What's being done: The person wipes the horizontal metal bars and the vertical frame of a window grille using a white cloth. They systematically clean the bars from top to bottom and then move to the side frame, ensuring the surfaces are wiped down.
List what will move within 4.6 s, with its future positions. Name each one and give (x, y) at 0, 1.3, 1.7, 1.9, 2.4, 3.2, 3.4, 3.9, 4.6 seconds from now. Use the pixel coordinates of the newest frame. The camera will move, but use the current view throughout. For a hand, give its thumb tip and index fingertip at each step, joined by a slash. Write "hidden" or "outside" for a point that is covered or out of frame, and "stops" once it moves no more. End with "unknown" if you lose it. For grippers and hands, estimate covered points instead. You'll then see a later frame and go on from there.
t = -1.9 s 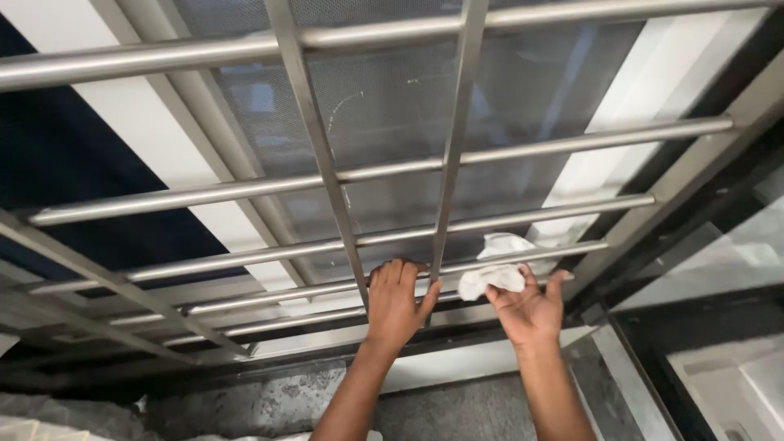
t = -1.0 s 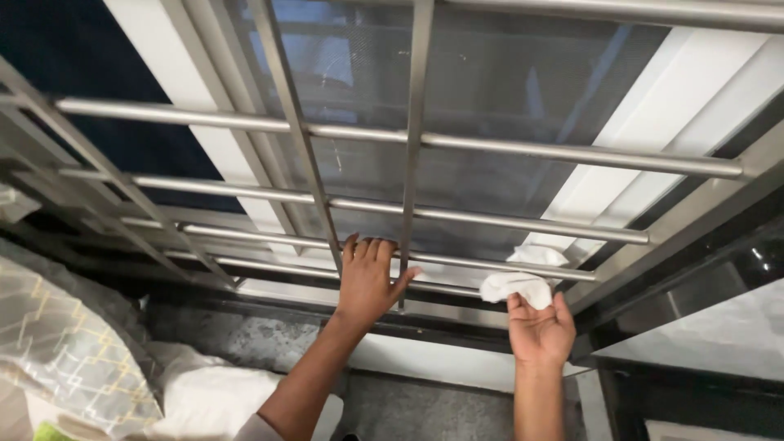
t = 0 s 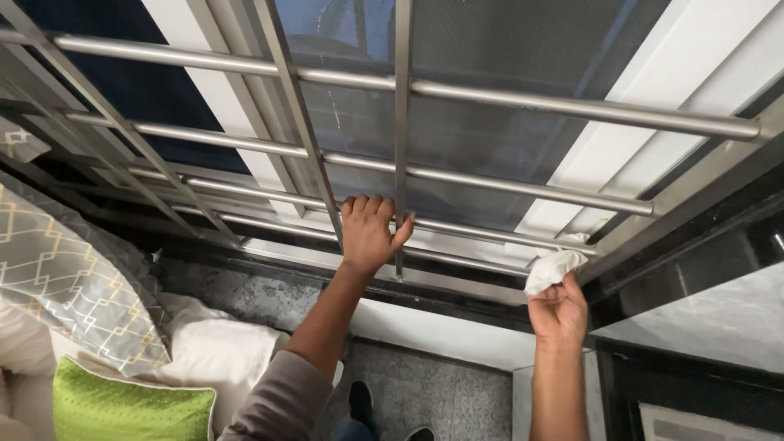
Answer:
white cloth: (552, 269) (525, 277) (521, 262) (517, 263) (524, 258) (516, 259) (519, 259) (512, 260) (502, 261)
left hand: (410, 214)/(391, 216) (413, 213)/(391, 214) (412, 214)/(389, 203) (410, 232)/(382, 195) (403, 244)/(395, 239) (407, 249)/(397, 243) (407, 249)/(398, 242) (409, 250)/(398, 242) (405, 250)/(398, 235)
right hand: (570, 270)/(569, 260) (531, 275)/(536, 258) (522, 269)/(524, 257) (522, 276)/(519, 261) (528, 272)/(527, 259) (527, 269)/(520, 256) (531, 272)/(522, 258) (516, 271)/(511, 256) (507, 275)/(498, 263)

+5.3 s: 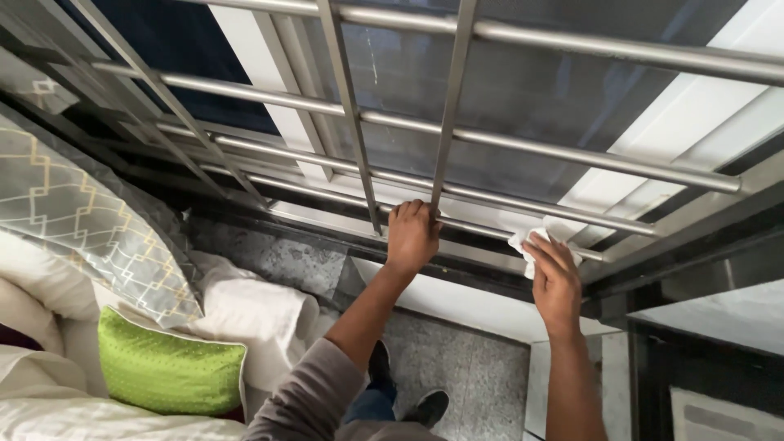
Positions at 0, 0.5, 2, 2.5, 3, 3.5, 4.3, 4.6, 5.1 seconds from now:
white cloth: (529, 244) (536, 239) (509, 240) (495, 237) (483, 231) (474, 229) (445, 224) (447, 227) (454, 241)
right hand: (536, 257)/(526, 244) (525, 253)/(525, 234) (511, 249)/(497, 224) (497, 243)/(489, 223) (489, 233)/(479, 217) (482, 229)/(474, 214) (450, 225)/(444, 213) (446, 231)/(447, 217) (461, 239)/(464, 241)

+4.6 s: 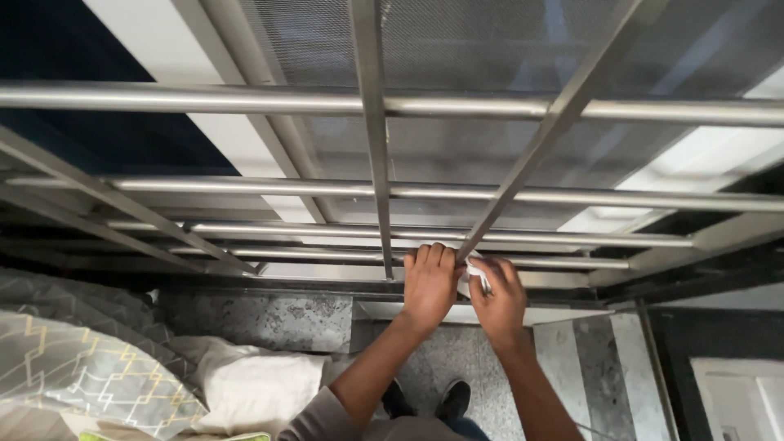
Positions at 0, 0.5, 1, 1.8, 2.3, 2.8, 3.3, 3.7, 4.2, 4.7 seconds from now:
white cloth: (475, 269) (469, 269) (471, 272) (525, 271) (549, 259) (590, 266) (636, 281) (658, 282) (654, 281) (649, 276)
left hand: (462, 270)/(453, 257) (462, 260)/(452, 251) (463, 264)/(452, 252) (464, 260)/(451, 249) (465, 261)/(451, 251) (466, 261)/(453, 251) (467, 262)/(454, 253) (467, 263)/(454, 252) (524, 284)/(490, 253) (595, 289)/(628, 259)
right hand: (474, 273)/(474, 259) (476, 265)/(479, 266) (494, 267)/(495, 254) (541, 260)/(534, 253) (563, 269)/(559, 260) (598, 272)/(595, 259) (647, 281)/(669, 287) (650, 289)/(681, 275) (659, 294)/(675, 278) (653, 286)/(670, 273)

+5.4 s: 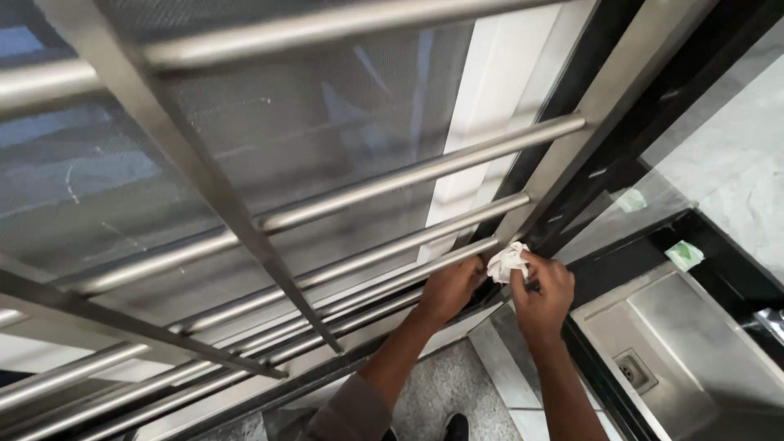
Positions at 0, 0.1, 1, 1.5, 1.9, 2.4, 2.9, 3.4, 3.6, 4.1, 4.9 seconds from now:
white cloth: (507, 262) (517, 256) (511, 263) (511, 262) (514, 260) (521, 257) (523, 250) (530, 242) (526, 246) (532, 241) (538, 240)
left hand: (484, 277)/(478, 269) (477, 279)/(475, 274) (493, 259)/(506, 228) (487, 265)/(505, 229) stops
right hand: (516, 268)/(522, 254) (526, 260)/(532, 250) (510, 275)/(520, 259) (510, 275)/(516, 261) (511, 273)/(519, 258) (520, 269)/(526, 257) (526, 265)/(531, 251) (533, 257)/(540, 243) (528, 263)/(536, 248) (533, 257)/(542, 241) (532, 251)/(545, 239)

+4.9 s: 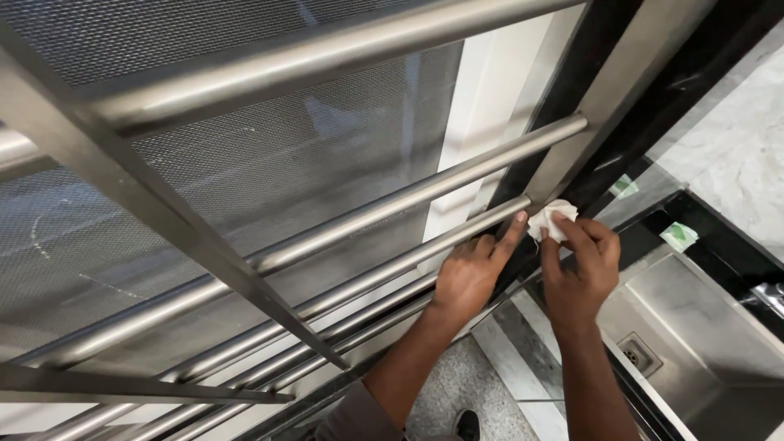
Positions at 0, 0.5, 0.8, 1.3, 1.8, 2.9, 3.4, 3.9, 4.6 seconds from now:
white cloth: (552, 219) (551, 219) (560, 210) (555, 214) (557, 215) (573, 212) (578, 197) (590, 189) (592, 177)
left hand: (494, 254)/(519, 214) (497, 252)/(519, 213) (495, 255)/(517, 215) (503, 255)/(517, 214) (515, 263)/(519, 214) (559, 227)/(580, 192) (561, 195)/(548, 151) (572, 199)/(548, 155) (607, 187)/(589, 111)
right hand: (546, 233)/(561, 218) (548, 235)/(560, 218) (557, 226)/(569, 210) (557, 235)/(560, 214) (540, 236)/(556, 216) (564, 220)/(579, 200) (565, 216)/(585, 195) (586, 200)/(608, 181) (599, 199)/(606, 172)

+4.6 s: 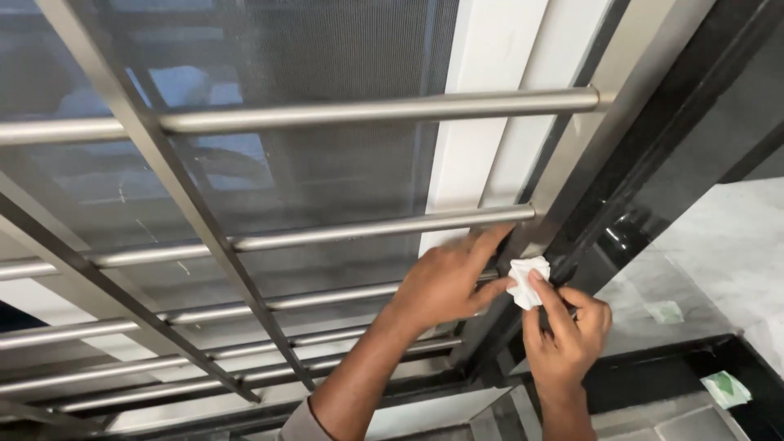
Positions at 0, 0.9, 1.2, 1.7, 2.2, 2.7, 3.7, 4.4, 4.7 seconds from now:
white cloth: (528, 281) (519, 288) (514, 292) (522, 275) (542, 276) (537, 291) (552, 267) (563, 248) (573, 237)
left hand: (514, 285)/(508, 218) (469, 285)/(513, 248) (464, 288)/(511, 248) (481, 303)/(510, 239) (493, 300)/(522, 243) (514, 278)/(519, 264) (519, 255)/(530, 238) (524, 257)/(528, 229) (517, 244)/(527, 229)
right hand: (536, 304)/(534, 278) (520, 311)/(525, 283) (512, 309)/(520, 287) (525, 296)/(532, 269) (549, 295)/(547, 270) (529, 308)/(538, 280) (550, 287)/(556, 266) (560, 266)/(574, 251) (576, 257)/(574, 241)

